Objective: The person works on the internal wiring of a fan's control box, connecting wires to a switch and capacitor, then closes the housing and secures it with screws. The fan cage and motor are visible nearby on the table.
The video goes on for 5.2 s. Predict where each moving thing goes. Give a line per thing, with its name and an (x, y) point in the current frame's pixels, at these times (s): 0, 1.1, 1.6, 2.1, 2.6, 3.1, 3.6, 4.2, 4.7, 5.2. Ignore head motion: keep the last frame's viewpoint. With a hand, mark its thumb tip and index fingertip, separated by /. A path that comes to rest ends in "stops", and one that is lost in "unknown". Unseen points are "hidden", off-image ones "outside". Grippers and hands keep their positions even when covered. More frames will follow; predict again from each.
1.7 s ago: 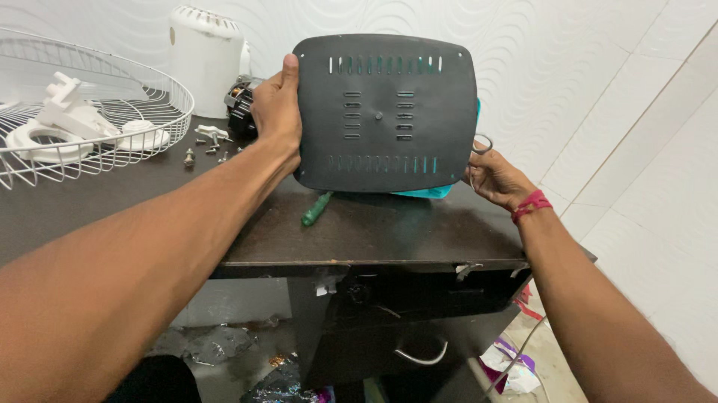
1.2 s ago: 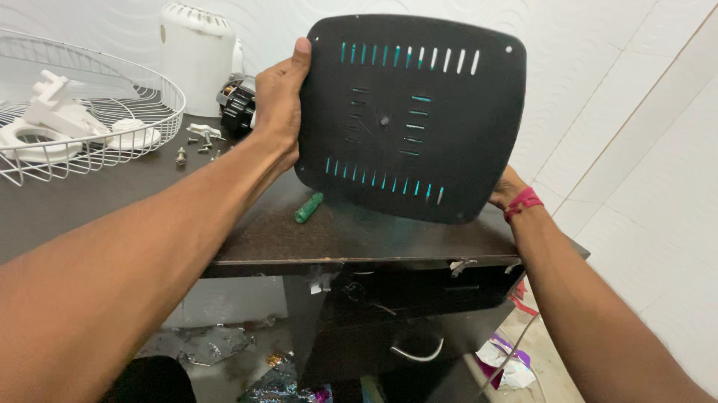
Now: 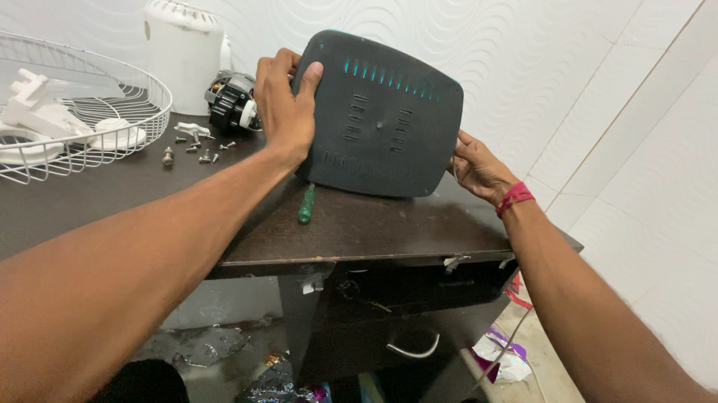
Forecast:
left hand: (320, 64)/(309, 75) (312, 71)/(311, 40) (314, 70)/(311, 36) (322, 69)/(312, 31) (321, 81)/(303, 74) (328, 75)/(312, 94) (338, 85)/(308, 86) (341, 84)/(309, 86) (347, 88)/(319, 87) (358, 121)/(318, 83)
right hand: (453, 138)/(438, 130) (446, 143)/(442, 132) (450, 140)/(444, 133) (450, 137)/(448, 143) (452, 134)/(448, 139) (454, 132)/(438, 129) (454, 133)/(442, 135) (446, 142)/(434, 134) (454, 129)/(433, 132) (443, 139)/(438, 125)

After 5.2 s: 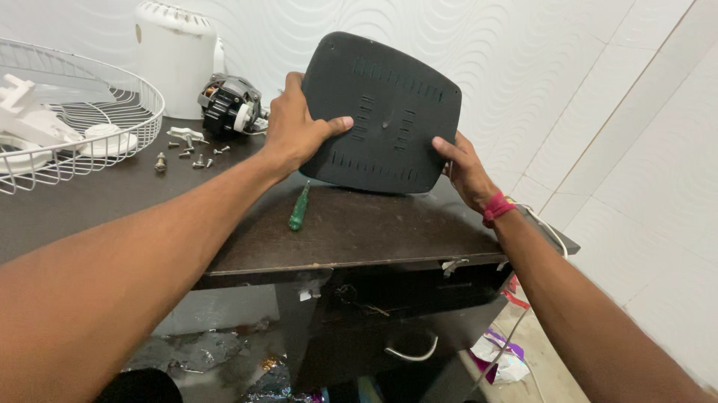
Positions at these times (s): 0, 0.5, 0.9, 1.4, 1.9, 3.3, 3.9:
black vented cover plate: (381, 115) (384, 118) (386, 119) (391, 122) (412, 114) (400, 121) (403, 126)
left hand: (351, 125)/(311, 88) (339, 109)/(328, 129) (341, 115)/(327, 133) (341, 120)/(330, 136) (349, 127)/(336, 138) (354, 134)/(327, 132) (359, 130)/(327, 141)
right hand: (436, 142)/(432, 128) (433, 141)/(434, 132) (439, 139)/(433, 140) (444, 133)/(452, 123) (317, 105)/(315, 98) (206, 141)/(205, 146) (516, 98)/(509, 100)

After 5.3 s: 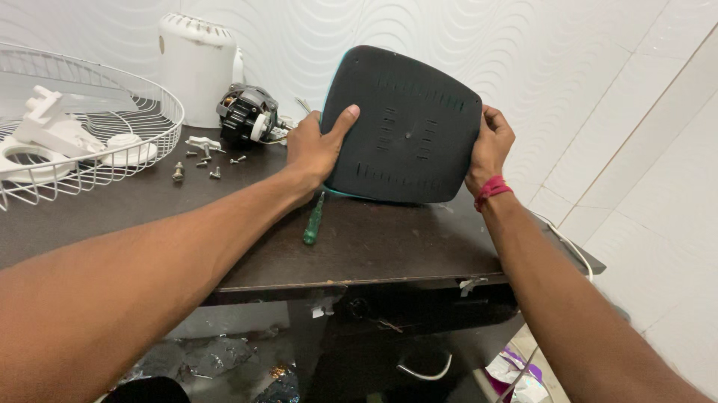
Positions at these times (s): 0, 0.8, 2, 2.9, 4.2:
black vented cover plate: (403, 127) (383, 116) (393, 125) (398, 129) (399, 129)
teal fan base housing: (396, 124) (380, 114) (390, 122) stops
left hand: (356, 110)/(341, 135) (319, 94)/(320, 119) (336, 100)/(338, 121) (361, 137)/(341, 133) (365, 136)/(345, 129)
right hand: (479, 107)/(471, 108) (486, 128)/(470, 141) (456, 134)/(467, 154) (463, 141)/(460, 147) (463, 219)/(452, 207)

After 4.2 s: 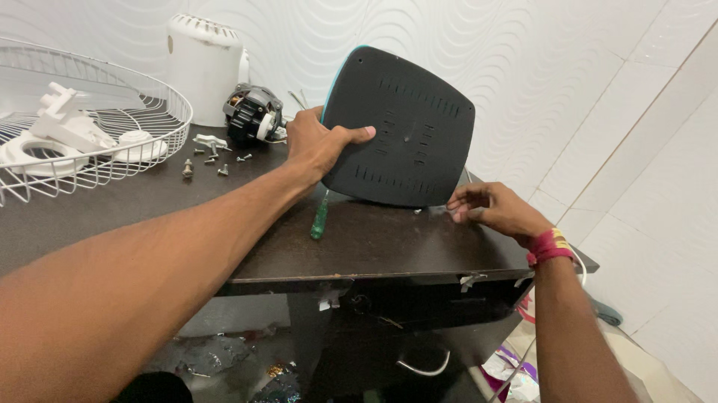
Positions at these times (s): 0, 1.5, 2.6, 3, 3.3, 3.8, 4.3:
teal fan base housing: (393, 125) (390, 122) (373, 117) stops
left hand: (368, 135)/(347, 128) (365, 132)/(342, 132) (380, 139)/(356, 131) stops
right hand: (461, 217)/(450, 205) (407, 166)/(397, 165) (376, 57)/(381, 52) (369, 58)/(377, 59) (374, 56)/(383, 59) (369, 42)/(382, 85) (372, 60)/(379, 68)

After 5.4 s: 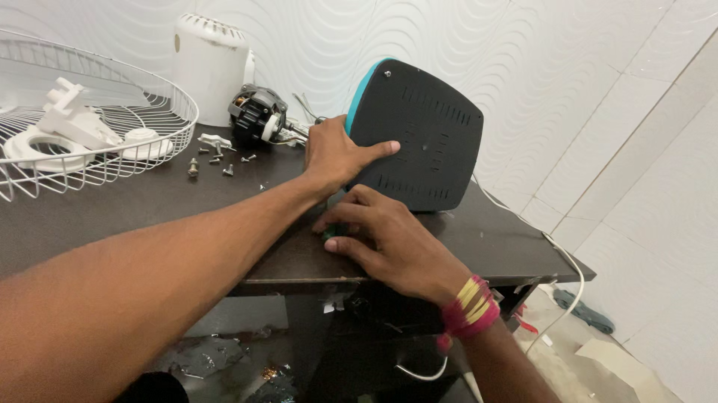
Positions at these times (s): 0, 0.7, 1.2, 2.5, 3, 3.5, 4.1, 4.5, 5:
green screwdriver: (330, 229) (456, 108) (436, 94) (433, 88) (434, 77) (435, 75) (431, 86) (433, 76) (434, 78)
right hand: (322, 244)/(321, 232) (473, 110)/(467, 116) (441, 86)/(446, 97) (424, 66)/(437, 82) (440, 54)/(443, 81) (454, 72)/(461, 79) (434, 58)/(441, 77) (438, 62)/(438, 70) (445, 81)/(453, 69)

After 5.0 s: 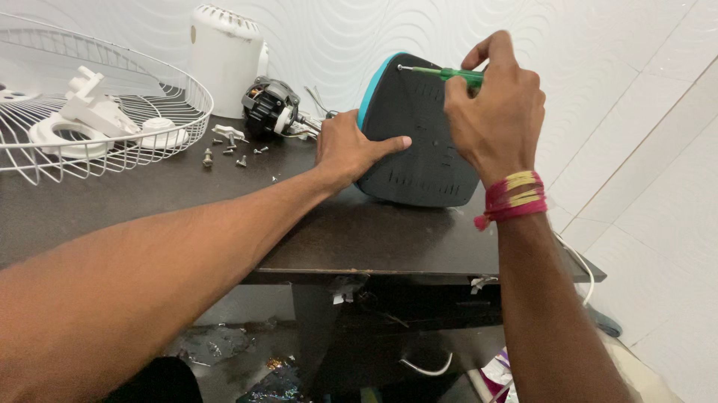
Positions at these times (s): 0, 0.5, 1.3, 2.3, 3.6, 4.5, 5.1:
green screwdriver: (448, 74) (443, 74) (442, 82) (433, 80) (428, 75) (426, 76) (457, 77)
left hand: (406, 147)/(376, 133) (407, 146)/(376, 133) (406, 132)/(368, 80) (409, 141)/(383, 58) (407, 141)/(381, 59) (404, 142)/(377, 59) (400, 123)/(378, 62)
right hand: (461, 77)/(469, 64) (447, 51)/(455, 61) (426, 83)/(447, 78) (435, 71)/(445, 83) (432, 67)/(442, 99) (431, 55)/(445, 81) (464, 76)/(445, 104)

